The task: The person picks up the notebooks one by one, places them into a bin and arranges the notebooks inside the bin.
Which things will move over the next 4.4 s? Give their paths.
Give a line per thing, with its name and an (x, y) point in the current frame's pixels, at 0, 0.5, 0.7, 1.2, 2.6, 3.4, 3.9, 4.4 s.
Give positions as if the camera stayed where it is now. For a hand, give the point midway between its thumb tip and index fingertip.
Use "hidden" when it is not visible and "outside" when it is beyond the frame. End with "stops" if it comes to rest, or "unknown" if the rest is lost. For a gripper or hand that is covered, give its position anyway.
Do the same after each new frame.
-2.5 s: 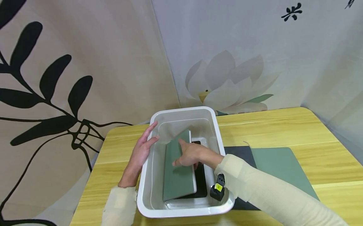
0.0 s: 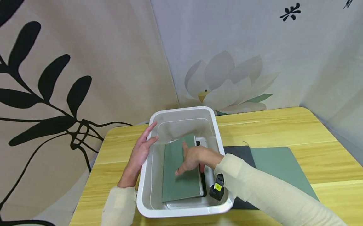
right hand: (176, 156) (178, 156) (179, 158) (177, 155) (170, 144) (207, 135) (237, 137) (251, 145)

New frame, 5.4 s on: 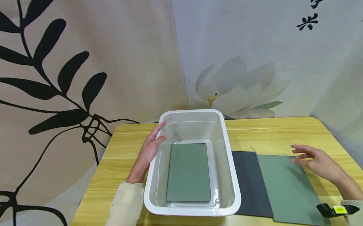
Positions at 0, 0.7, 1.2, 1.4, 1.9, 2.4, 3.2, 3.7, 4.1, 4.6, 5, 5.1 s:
right hand: (286, 152) (287, 157) (284, 158) (284, 158) (285, 158) (286, 157) (290, 160) (293, 169) (291, 171) (292, 177) stops

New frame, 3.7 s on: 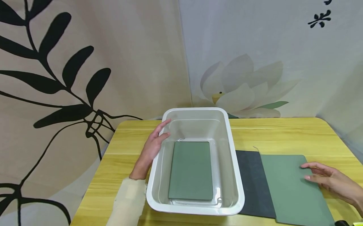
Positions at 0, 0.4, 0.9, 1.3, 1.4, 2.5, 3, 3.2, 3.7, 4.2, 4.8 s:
green notebook: (294, 188) (295, 188) (296, 190) (296, 190) (295, 189) (296, 187) (297, 183) (297, 182) (299, 176) (301, 170) (299, 160)
right hand: (297, 170) (295, 173) (296, 179) (295, 179) (294, 178) (293, 171) (295, 167) (296, 165) (299, 161) (302, 153) (302, 144)

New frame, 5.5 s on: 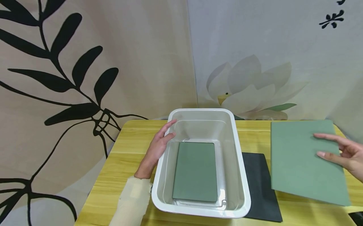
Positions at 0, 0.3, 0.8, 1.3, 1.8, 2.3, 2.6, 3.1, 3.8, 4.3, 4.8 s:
green notebook: (306, 158) (307, 157) (308, 153) (306, 150) (307, 147) (306, 142) (304, 139) (296, 134) (284, 132) (271, 129) (258, 128)
right hand: (312, 142) (314, 140) (317, 136) (314, 133) (315, 131) (315, 124) (312, 121) (306, 116) (295, 112) (280, 109) (265, 109)

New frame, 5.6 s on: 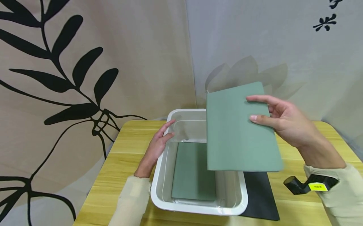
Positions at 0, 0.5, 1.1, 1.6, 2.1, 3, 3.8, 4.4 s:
green notebook: (240, 129) (232, 131) (223, 134) (217, 136) (213, 138) (202, 144) (195, 149) (190, 151)
right hand: (245, 108) (235, 111) (225, 114) (219, 116) (213, 117) (201, 120) (193, 125) (190, 129)

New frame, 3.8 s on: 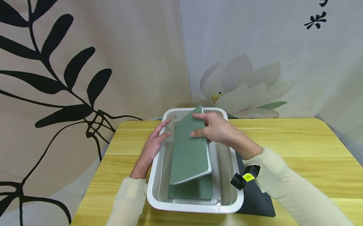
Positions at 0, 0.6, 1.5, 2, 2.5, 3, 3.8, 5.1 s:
green notebook: (190, 148) (186, 151) (184, 156) (184, 157) (184, 161) (184, 162) stops
right hand: (188, 124) (185, 129) (183, 135) (183, 136) (183, 140) (181, 142) (180, 143) (181, 147)

